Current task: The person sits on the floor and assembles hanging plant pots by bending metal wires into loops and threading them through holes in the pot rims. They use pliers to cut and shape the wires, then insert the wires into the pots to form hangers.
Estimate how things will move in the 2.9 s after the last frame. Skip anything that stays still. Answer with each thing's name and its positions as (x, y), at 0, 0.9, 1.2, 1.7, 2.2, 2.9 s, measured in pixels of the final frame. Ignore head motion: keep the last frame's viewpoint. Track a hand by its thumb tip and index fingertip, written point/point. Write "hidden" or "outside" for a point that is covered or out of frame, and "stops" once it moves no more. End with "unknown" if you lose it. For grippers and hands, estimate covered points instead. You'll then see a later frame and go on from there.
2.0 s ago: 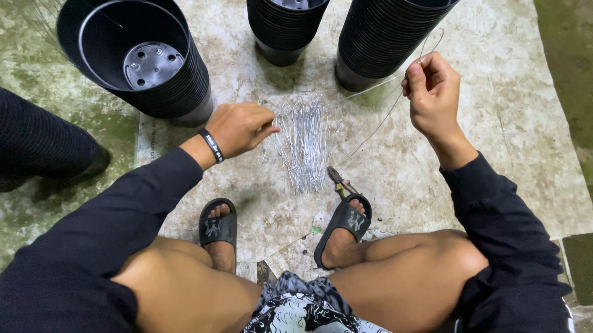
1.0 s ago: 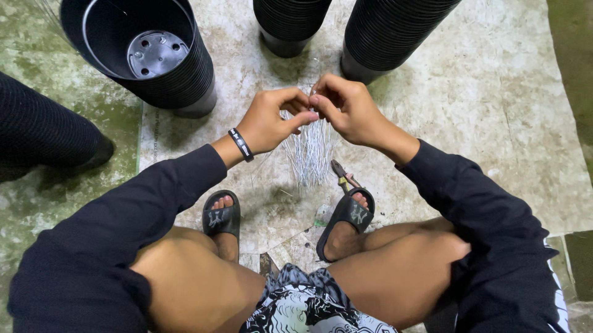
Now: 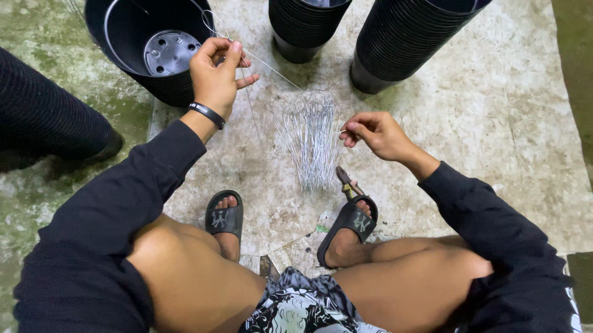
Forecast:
metal wire hanger with hook: (241, 59) (307, 104) (314, 114) (317, 115) (326, 115) (329, 117)
left hand: (239, 44)/(238, 48) (312, 91)/(312, 88) (315, 107)/(316, 100) (317, 104)/(317, 104) (330, 125)/(325, 121) (331, 128)/(323, 128)
right hand: (350, 124)/(344, 132) (323, 130)/(314, 116) (322, 128)/(318, 132) (324, 123)/(317, 112) (330, 107)/(334, 111) (330, 108)/(332, 116)

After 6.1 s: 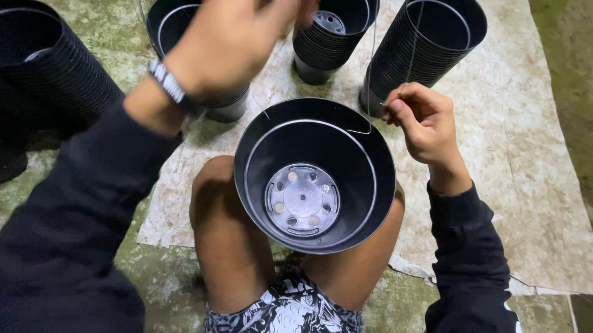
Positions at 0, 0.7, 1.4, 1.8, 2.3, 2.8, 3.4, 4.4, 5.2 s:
metal wire hanger with hook: (373, 46) (365, 51) (368, 65) (375, 69) (389, 76) (370, 79) (373, 75) (316, 91) (309, 82)
black plastic plant pot: (313, 176) (313, 176) (308, 157) (304, 170) (309, 172) (307, 169) (308, 171) (313, 178) (312, 179)
right hand: (393, 101)/(391, 105) (382, 109)/(380, 113) (393, 141)/(387, 142) (397, 159)/(392, 158) (395, 158)/(390, 154) (397, 169)/(391, 164) (399, 170)/(391, 165) (402, 186)/(395, 179) (399, 187)/(397, 179)

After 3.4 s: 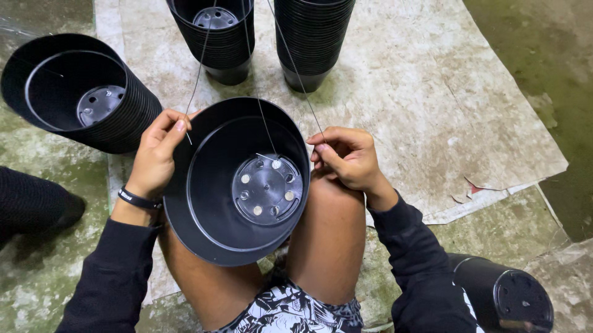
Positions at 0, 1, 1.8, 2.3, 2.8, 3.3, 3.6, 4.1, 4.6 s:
metal wire hanger with hook: (252, 60) (194, 102) (181, 95) (206, 77) (252, 50) (233, 52) (238, 50) (212, 57) (219, 52)
black plastic plant pot: (238, 180) (239, 189) (238, 190) (233, 189) (215, 182) (218, 179) (222, 178) stops
left hand: (183, 122)/(189, 127) (175, 130)/(177, 137) (175, 127)/(176, 134) (170, 127)/(175, 131) (135, 141)/(142, 149) (142, 140)/(150, 147) (146, 135)/(154, 145) (145, 129)/(153, 140) (142, 126)/(152, 135)
right hand: (320, 145)/(311, 144) (324, 163)/(313, 159) (319, 166)/(311, 160) (309, 150)/(299, 147) (279, 119)/(268, 114) (265, 115)/(257, 112) (256, 133)/(259, 107) (246, 126)/(249, 103) (251, 120)/(257, 91)

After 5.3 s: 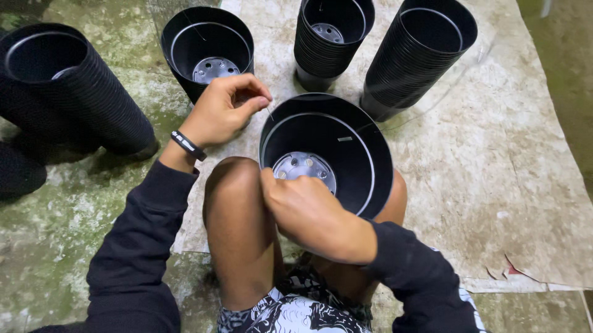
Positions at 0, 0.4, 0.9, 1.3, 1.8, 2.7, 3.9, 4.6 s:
metal wire hanger with hook: (324, 65) (324, 51) (325, 70) (323, 72) (325, 71) (334, 58) (310, 73) (313, 83)
black plastic plant pot: (324, 159) (318, 154) (326, 158) (325, 157) (325, 157) (328, 153) (335, 145) (331, 160)
left hand: (267, 99)/(269, 98) (283, 100)/(280, 98) (311, 122)/(304, 119) (310, 120)/(303, 116) (310, 118)/(303, 115) (307, 115)/(301, 113) (308, 134)/(310, 115) (325, 174)/(317, 160)
right hand: (279, 198)/(276, 180) (344, 166)/(342, 147) (366, 162)/(368, 159) (363, 163)/(364, 158) (363, 162)/(363, 158) (352, 164)/(352, 153) (374, 164)/(373, 155) (345, 191)/(342, 176)

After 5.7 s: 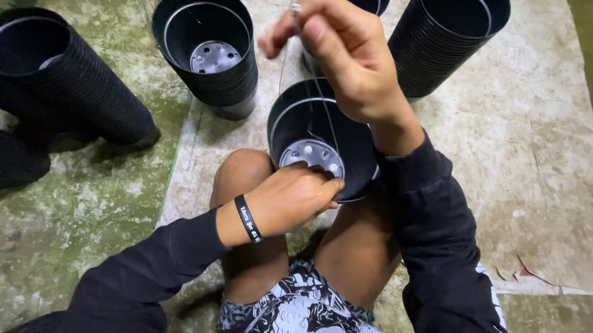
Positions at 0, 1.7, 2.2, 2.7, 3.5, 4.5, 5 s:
metal wire hanger with hook: (313, 83) (329, 135) (345, 134) (338, 142) (345, 133) (330, 134) (315, 114)
black plastic plant pot: (322, 143) (329, 208) (330, 205) (327, 207) (318, 210) (323, 209) (334, 202)
left hand: (335, 209)/(332, 193) (327, 255)/(320, 245) (334, 244)/(332, 237) (335, 242)/(331, 235) (331, 243)/(328, 235) (328, 244)/(331, 231) (333, 244)/(340, 233)
right hand: (324, 24)/(292, 24) (353, 53)/(366, 78) unknown

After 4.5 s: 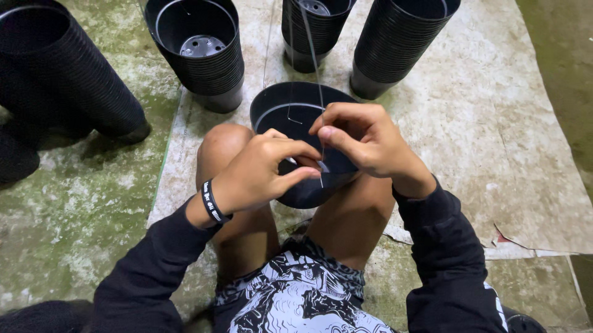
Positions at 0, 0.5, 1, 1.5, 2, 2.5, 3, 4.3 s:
metal wire hanger with hook: (310, 74) (297, 59) (309, 11) (325, 8) outside outside (362, 36) (360, 62)
black plastic plant pot: (309, 145) (318, 145) (321, 104) (353, 68) (372, 57) (380, 51) (336, 185) (311, 153)
left hand: (315, 175)/(316, 164) (319, 175)/(324, 165) (312, 103)/(306, 98) (312, 65)/(307, 65) (319, 67)/(310, 67) (325, 61)/(318, 61) (280, 110)/(293, 97) (331, 162)/(326, 156)
right hand: (323, 133)/(315, 135) (350, 192)/(346, 177) (336, 137)/(336, 132) (325, 106)/(332, 105) (335, 101)/(340, 104) (345, 98)/(346, 100) (412, 211)/(416, 206) (338, 125)/(336, 128)

